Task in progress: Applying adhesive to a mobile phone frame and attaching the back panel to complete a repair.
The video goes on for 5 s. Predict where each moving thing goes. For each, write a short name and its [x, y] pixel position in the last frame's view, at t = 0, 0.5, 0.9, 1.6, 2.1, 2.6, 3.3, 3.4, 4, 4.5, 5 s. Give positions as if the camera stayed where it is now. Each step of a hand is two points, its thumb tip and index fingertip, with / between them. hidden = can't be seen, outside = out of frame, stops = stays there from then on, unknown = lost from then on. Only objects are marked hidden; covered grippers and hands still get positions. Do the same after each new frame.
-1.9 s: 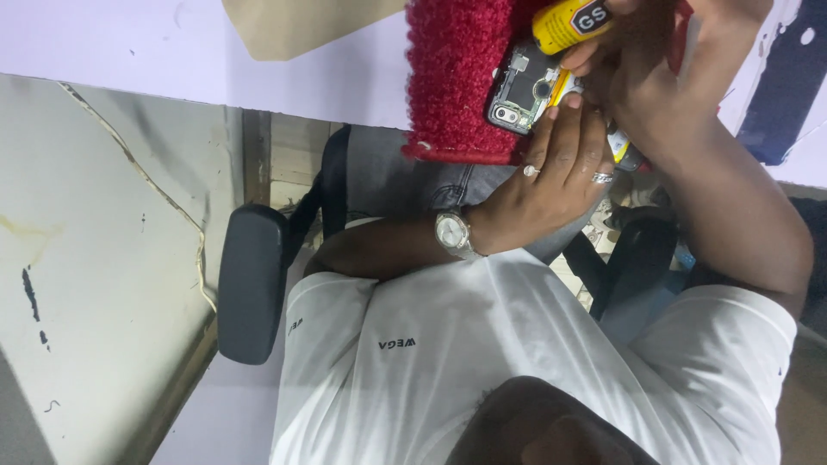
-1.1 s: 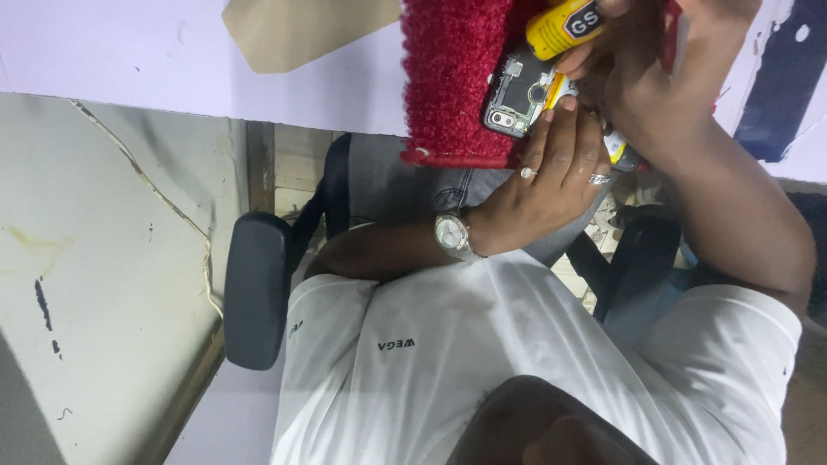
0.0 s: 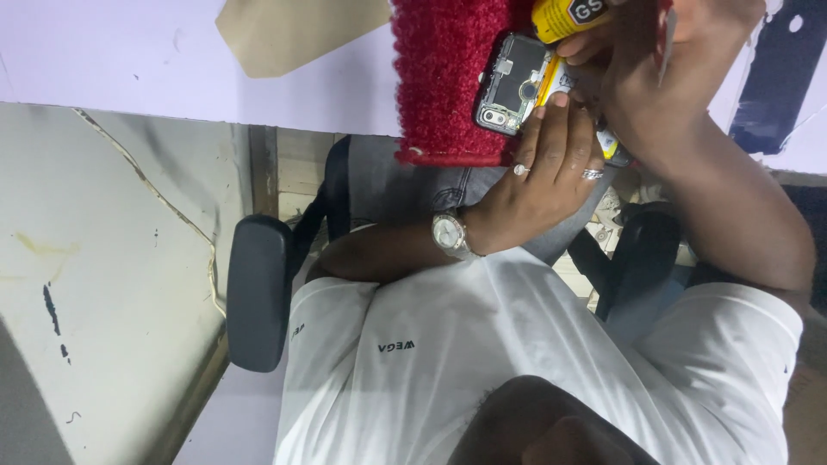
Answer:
yellow glue tube: [579, 12] [579, 19] [592, 23] [587, 21] [612, 20] [611, 29] [614, 35] [610, 34] [652, 45] [680, 33] [631, 44]
left hand: [604, 163]/[588, 120] [598, 164]/[585, 122] [597, 159]/[587, 117] [593, 153]/[588, 117] [592, 151]/[590, 112] [589, 146]/[587, 113] [586, 139]/[587, 115] [587, 140]/[587, 115] [590, 143]/[588, 114] [573, 128]/[585, 115] [585, 134]/[588, 114]
right hand: outside/[611, 31] [653, 28]/[599, 45] [653, 19]/[615, 24] [570, 30]/outside [581, 30]/outside [578, 46]/outside [587, 49]/outside [575, 60]/outside [632, 30]/[651, 5] [767, 24]/[694, 57] [668, 14]/[669, 34]

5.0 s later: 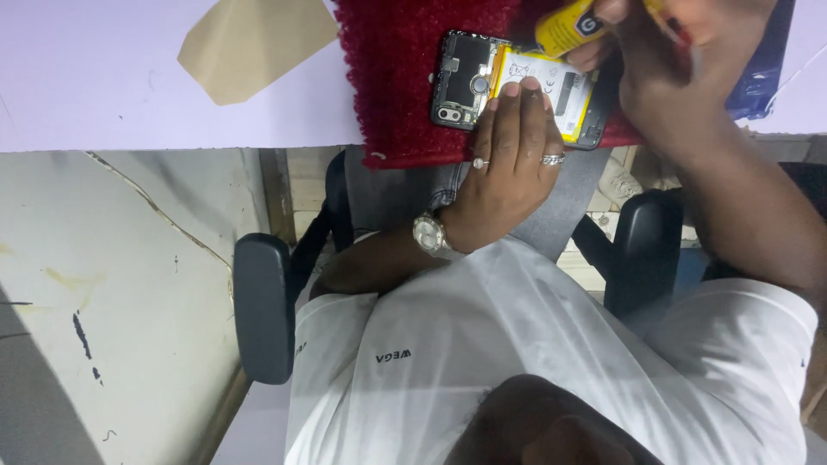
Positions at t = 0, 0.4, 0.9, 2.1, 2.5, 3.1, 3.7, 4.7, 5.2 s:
yellow glue tube: [579, 26] [629, 21] hidden hidden [560, 36] [566, 39] [574, 41] [588, 52] [570, 50]
right hand: outside/[616, 10] outside/[635, 9] [818, 11]/[718, 42] unknown

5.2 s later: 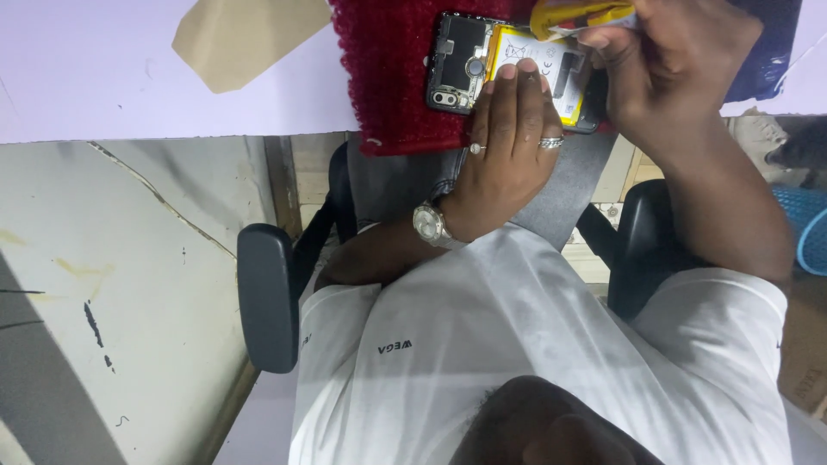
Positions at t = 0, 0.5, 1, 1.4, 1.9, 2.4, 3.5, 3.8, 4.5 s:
yellow glue tube: [576, 17] [594, 23] [610, 24] [606, 27] [627, 34] [628, 36] [651, 39] [631, 35] [668, 46]
left hand: [546, 106]/[546, 85] [543, 101]/[545, 84] [542, 100]/[545, 85] [540, 104]/[543, 85] [539, 107]/[540, 91] [538, 110]/[538, 92] [533, 108]/[539, 92] stops
right hand: [597, 23]/[604, 38] [618, 25]/[606, 33] [635, 30]/[616, 30] [631, 22]/[614, 51] [657, 35]/[627, 57] [655, 30]/[629, 61] [689, 33]/[663, 55] [679, 23]/[643, 54] [702, 36]/[684, 57]

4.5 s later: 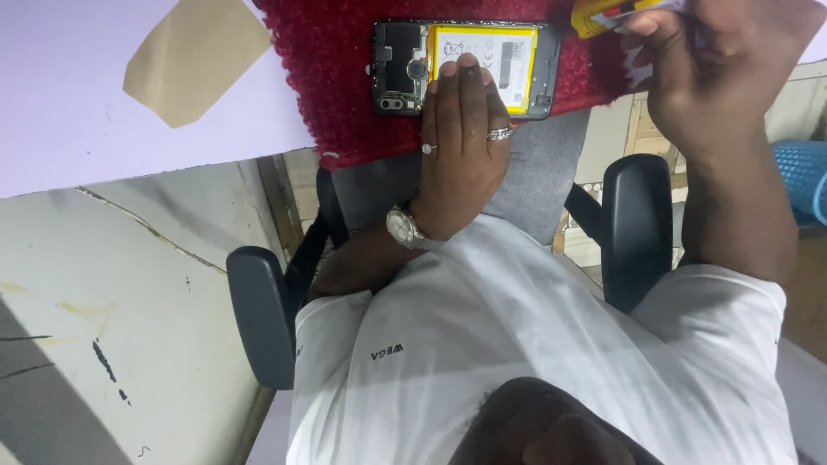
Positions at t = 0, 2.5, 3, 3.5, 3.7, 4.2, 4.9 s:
yellow glue tube: [615, 13] hidden [599, 33] [596, 57] [596, 59] [572, 67] outside
left hand: [492, 98]/[488, 79] [502, 92]/[494, 75] [506, 99]/[494, 74] [503, 95]/[493, 72] [504, 95]/[495, 75] [503, 96]/[496, 76] [544, 133]/[489, 76]

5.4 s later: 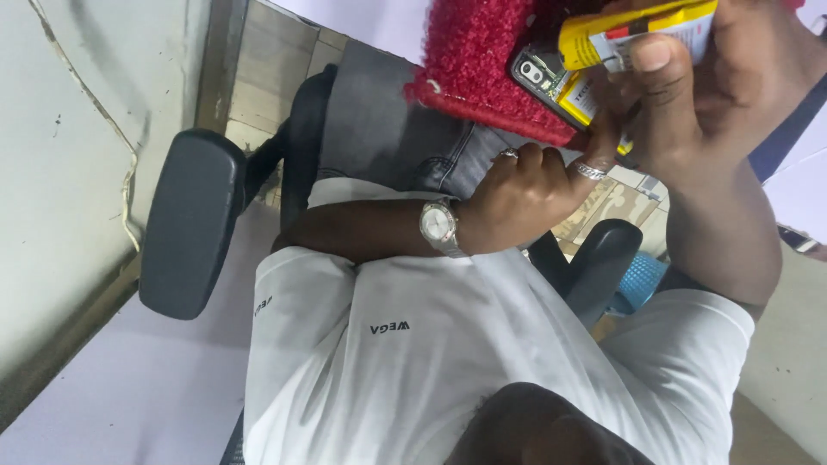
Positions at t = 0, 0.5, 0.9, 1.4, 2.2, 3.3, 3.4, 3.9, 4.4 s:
yellow glue tube: [627, 39] [613, 39] [599, 37] [593, 50] [595, 49] [613, 63] [622, 65] [633, 76] [623, 92]
left hand: [583, 145]/[606, 112] [577, 135]/[607, 106] [584, 146]/[611, 115] [575, 138]/[611, 111] [574, 134]/[609, 109] [580, 132]/[607, 105] [578, 134]/[608, 107] [574, 141]/[604, 113] [551, 215]/[531, 175]
right hand: [658, 48]/[648, 13] [648, 46]/[635, 10] [625, 43]/[600, 15] [616, 56]/[590, 21] [623, 43]/[593, 23] [642, 58]/[610, 43] [652, 54]/[622, 46] [665, 79]/[647, 75] [652, 92]/[667, 116]

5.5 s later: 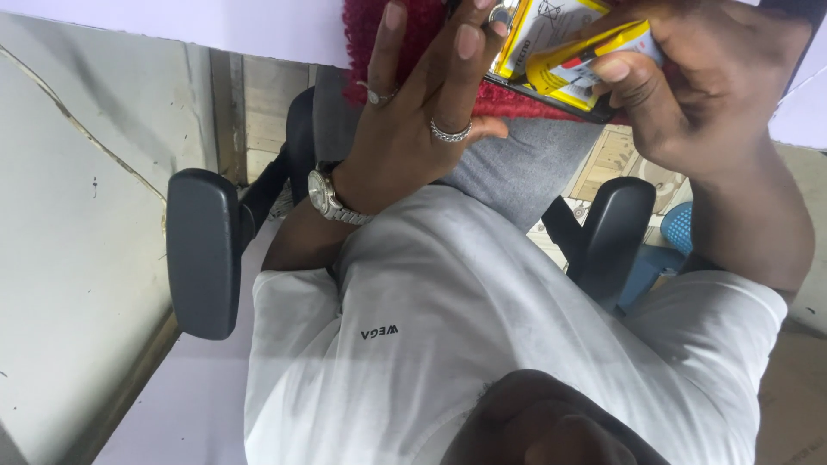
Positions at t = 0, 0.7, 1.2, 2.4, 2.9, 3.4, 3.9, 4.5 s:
yellow glue tube: [585, 58] [610, 71] [625, 79] [659, 92] [682, 93] [684, 104] [607, 49] [577, 61]
left hand: [524, 124]/[477, 48] [527, 120]/[471, 49] [517, 118]/[472, 45] [526, 111]/[465, 38] [519, 114]/[453, 29] [520, 113]/[460, 27] [511, 118]/[478, 41] [521, 120]/[494, 43]
right hand: [616, 56]/[598, 53] [636, 64]/[625, 41] [651, 67]/[642, 56] [688, 83]/[671, 64] [712, 83]/[677, 71] [722, 98]/[704, 84] [653, 53]/[634, 32] [616, 59]/[598, 35]

